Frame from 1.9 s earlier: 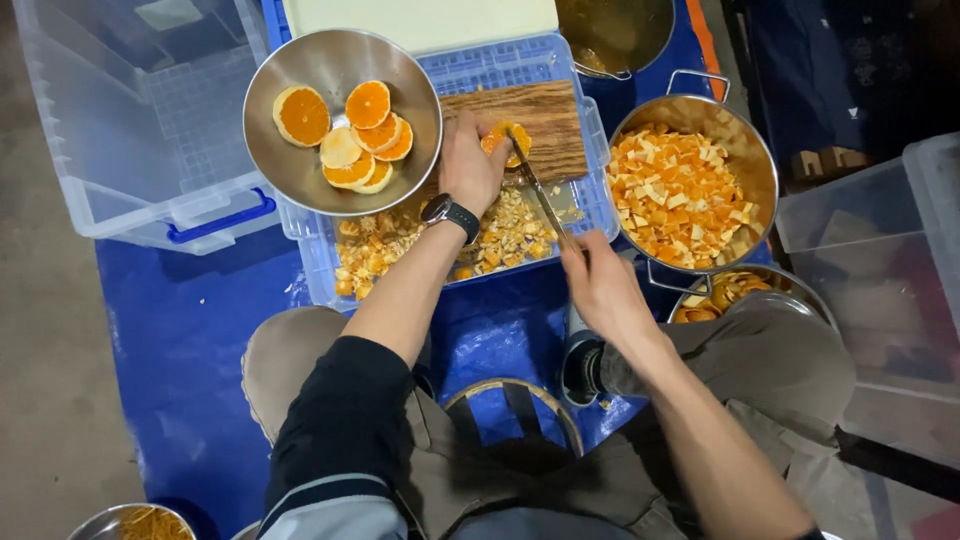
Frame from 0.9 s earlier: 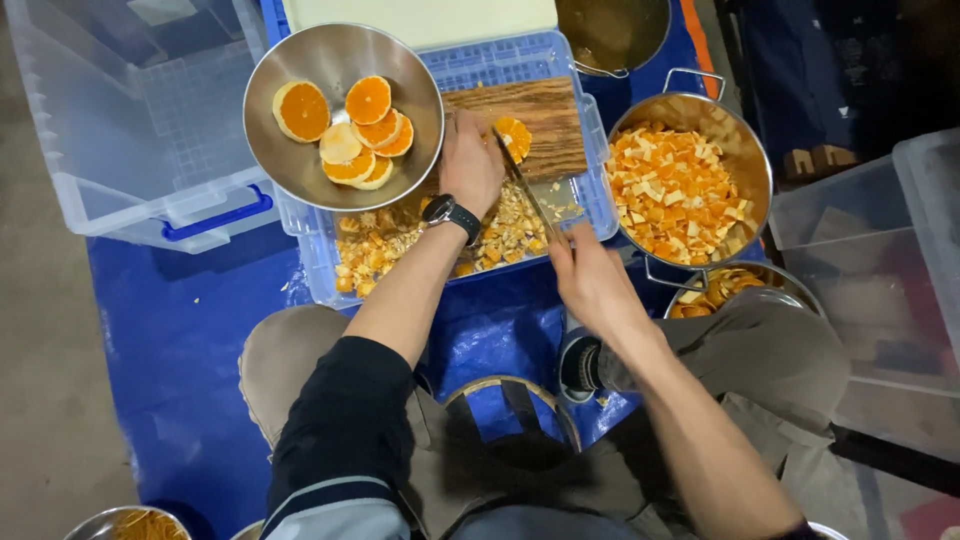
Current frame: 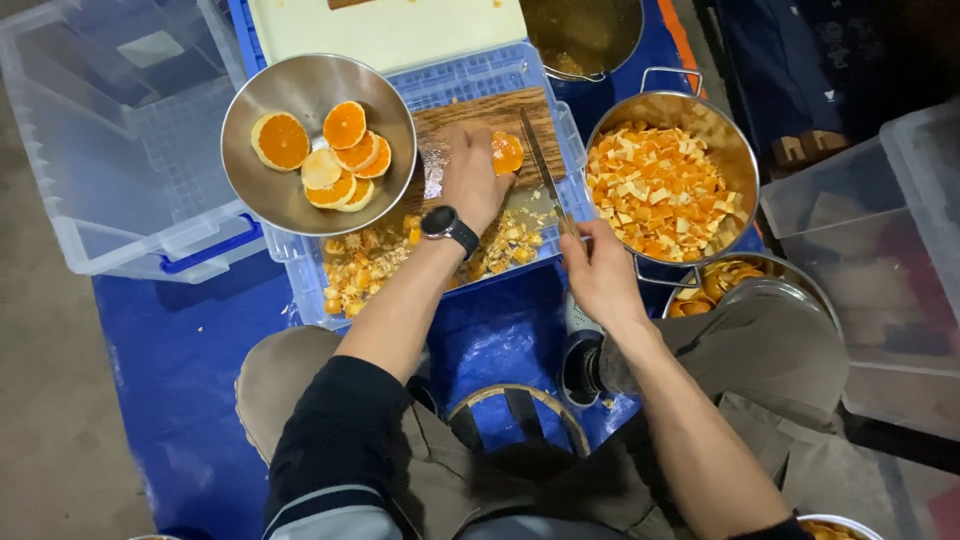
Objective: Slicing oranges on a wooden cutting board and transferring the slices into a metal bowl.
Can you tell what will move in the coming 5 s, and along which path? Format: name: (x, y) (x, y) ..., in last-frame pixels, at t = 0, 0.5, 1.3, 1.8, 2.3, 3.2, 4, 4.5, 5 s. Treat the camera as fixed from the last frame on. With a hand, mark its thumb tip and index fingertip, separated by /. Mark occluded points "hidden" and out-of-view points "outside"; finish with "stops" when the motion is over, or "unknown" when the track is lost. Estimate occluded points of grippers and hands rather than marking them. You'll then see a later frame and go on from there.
knife with wooden handle: (554, 192) (537, 204) (539, 219) (531, 222) (523, 213) (517, 224) (530, 202) (540, 196) (542, 194)
peeled orange slice: (504, 152) (506, 152) (508, 153) (509, 151) (512, 149) (523, 141) stops
small peeled orange slice: (345, 125) (345, 125) (345, 125) (345, 125) (345, 125) (345, 125) (350, 118) (333, 73) (487, 153)
left hand: (511, 175)/(493, 144) (501, 177)/(499, 156) (502, 176)/(500, 157) (496, 178)/(489, 160) (495, 177)/(489, 160) (479, 100)/(484, 98) (369, 134)/(338, 105) (329, 89)/(331, 72) (474, 176)/(488, 162)
right hand: (564, 238)/(568, 234) (553, 257)/(556, 252) (555, 270)/(559, 267) (545, 263)/(551, 253) (535, 256)/(539, 249) (541, 254)/(541, 259) (554, 234)/(550, 243) (560, 233)/(560, 240) (569, 234)/(563, 235)

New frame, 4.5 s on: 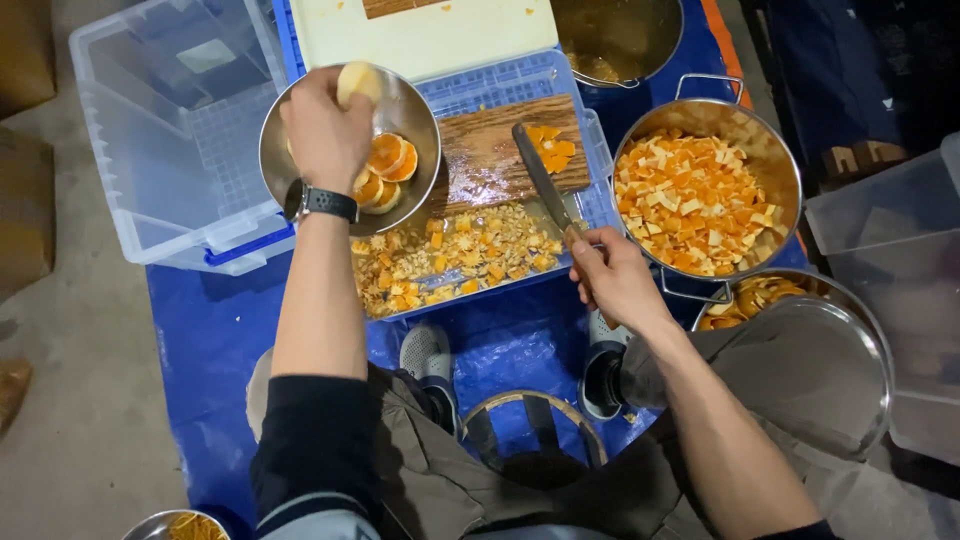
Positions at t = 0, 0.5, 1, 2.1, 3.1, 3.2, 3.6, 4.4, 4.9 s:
knife with wooden handle: (557, 207) (559, 205) (541, 215) (509, 205) (584, 237) (567, 217) (544, 221) (543, 217) (535, 227)
small peeled orange slice: (358, 84) (506, 162) (504, 168) (503, 171) (508, 167) (509, 169) (508, 172) (506, 173) (499, 175)
left hand: (353, 100)/(356, 84) (493, 185)/(507, 171) (505, 188)/(505, 178) (499, 191)/(489, 189) (497, 195)/(499, 159) (506, 194)/(495, 164) (505, 195)/(498, 162) (506, 195)/(497, 163) (503, 195)/(490, 168)
right hand: (575, 244)/(575, 251) (584, 246)/(579, 246) (562, 267)/(569, 268) (520, 244)/(532, 240) (614, 290)/(611, 286) (591, 274)/(592, 267) (569, 269)/(572, 264) (559, 261)/(568, 258) (558, 276)/(561, 273)

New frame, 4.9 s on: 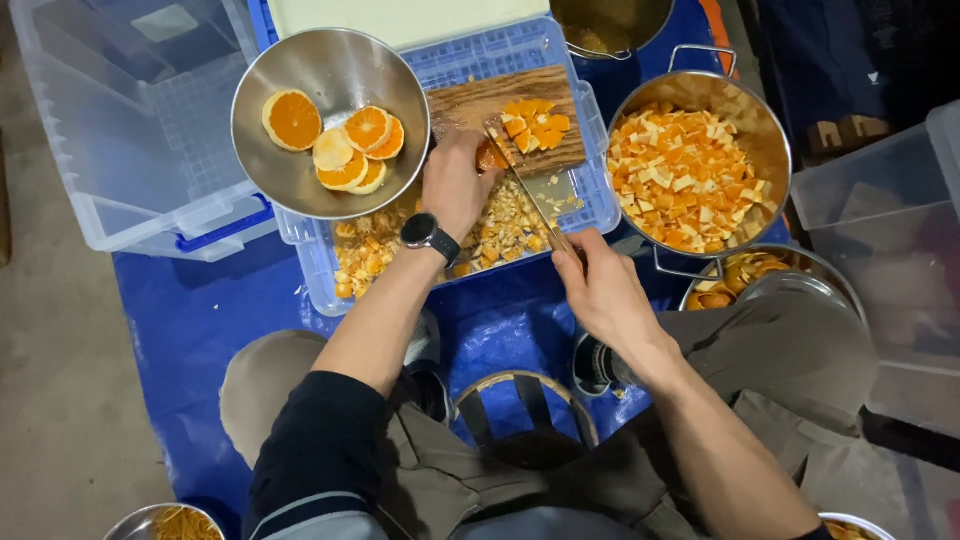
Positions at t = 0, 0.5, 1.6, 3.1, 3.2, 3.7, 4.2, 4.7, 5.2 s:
knife with wooden handle: (535, 206) (517, 184) (579, 187) (742, 179) (749, 178) (731, 112) (637, 119) (642, 135) (592, 167)
thick peeled orange slice: (291, 118) (291, 118) (291, 118) (291, 118) (291, 118) (291, 118) (300, 116) (309, 113) (517, 136)
left hand: (497, 172)/(484, 144) (494, 171)/(483, 145) (544, 92)/(533, 85) (704, 142)/(690, 135) (709, 151)/(693, 147) (571, 78)/(604, 35) (319, 128)/(295, 101) (283, 111)/(281, 95) (525, 135)/(513, 123)
right hand: (560, 256)/(562, 253) (535, 231)/(543, 219) (585, 216)/(576, 219) (740, 201)/(749, 207) (747, 199)/(758, 207) (750, 162)/(754, 161) (668, 175)/(673, 161) (666, 184)/(668, 171) (628, 218)/(628, 203)

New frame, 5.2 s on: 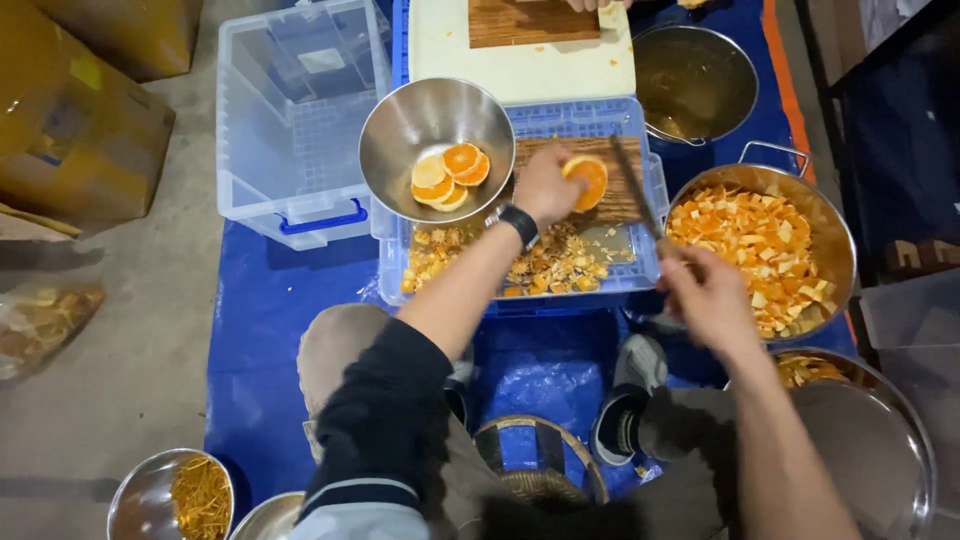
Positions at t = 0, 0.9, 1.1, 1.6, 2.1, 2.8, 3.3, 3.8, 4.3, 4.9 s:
knife with wooden handle: (645, 214) (603, 225) (590, 204) (594, 242) (578, 226) (637, 247) (606, 222) (595, 210) (598, 214) (586, 230)
left hand: (592, 180)/(583, 170) (574, 207)/(576, 186) (574, 205)/(576, 185) (567, 213)/(560, 192) (561, 211)/(559, 196) (579, 207)/(573, 168) (576, 203)/(580, 174) (578, 201)/(578, 181) (568, 206)/(565, 175) (566, 204)/(566, 184)
right hand: (670, 263)/(673, 252) (617, 265)/(616, 271) (592, 243)/(593, 256) (603, 295)/(605, 288) (584, 264)/(586, 268) (644, 292)/(633, 292) (614, 270)/(619, 262) (604, 255)/(602, 260) (611, 265)/(606, 269) (596, 278)/(595, 287)

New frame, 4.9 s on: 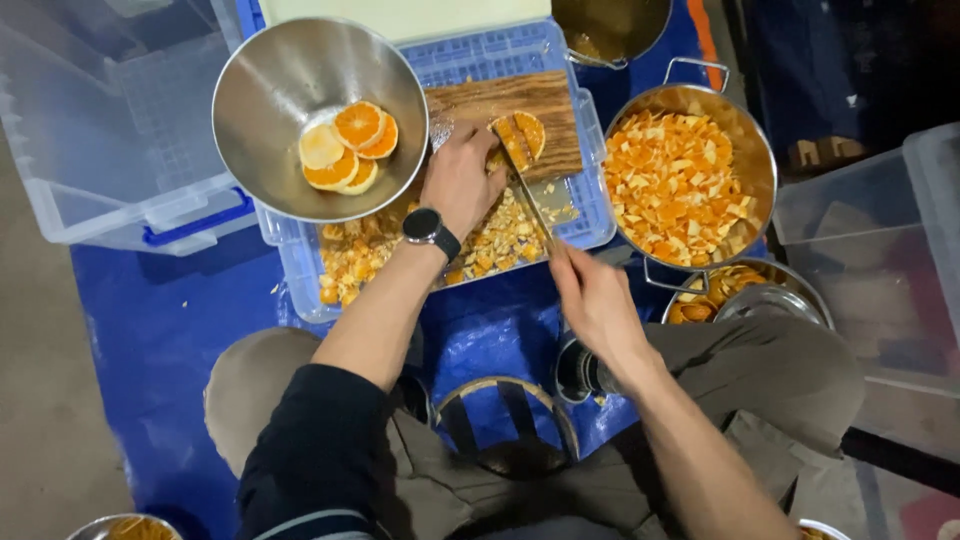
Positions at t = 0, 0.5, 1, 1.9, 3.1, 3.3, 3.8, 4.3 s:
knife with wooden handle: (531, 204) (598, 169) (580, 246) (811, 183) (527, 245) (600, 220) (626, 205) (550, 197)
thick peeled orange slice: (518, 139) (518, 138) (525, 117) hidden hidden hidden hidden hidden
large peeled orange slice: hidden hidden hidden (344, 61) (296, 85) (340, 39) (510, 119) (511, 142)
left hand: (500, 169)/(495, 145) (502, 142)/(497, 109) (535, 113)/(527, 103) (697, 133)/(708, 120) (265, 92)/(273, 51) (312, 35)/(321, 27) (491, 107)/(492, 91) (502, 161)/(505, 127)
right hand: (553, 262)/(550, 266) (617, 218)/(613, 213) (588, 238)/(570, 237) (820, 222)/(801, 219) (554, 276)/(548, 249) (604, 238)/(606, 217) (651, 245)/(649, 235) (579, 254)/(574, 241)

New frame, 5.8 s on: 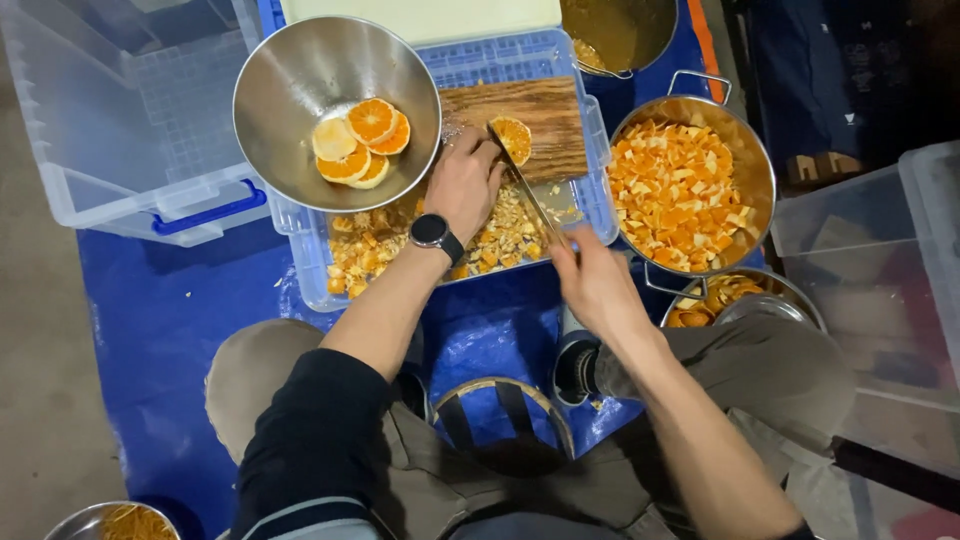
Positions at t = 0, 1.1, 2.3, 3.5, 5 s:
knife with wooden handle: (533, 202) (565, 180) (552, 190) (548, 214) (747, 196)
large peeled orange slice: (509, 141) (524, 138) (530, 139) (529, 133) hidden
left hand: (500, 163)/(497, 155) (516, 164)/(504, 121) (523, 161)/(516, 145) (507, 165)/(504, 147) (687, 99)/(702, 76)
right hand: (548, 250)/(553, 241) (581, 226)/(580, 222) (567, 244)/(568, 235) (564, 262)/(566, 255) (758, 233)/(739, 234)

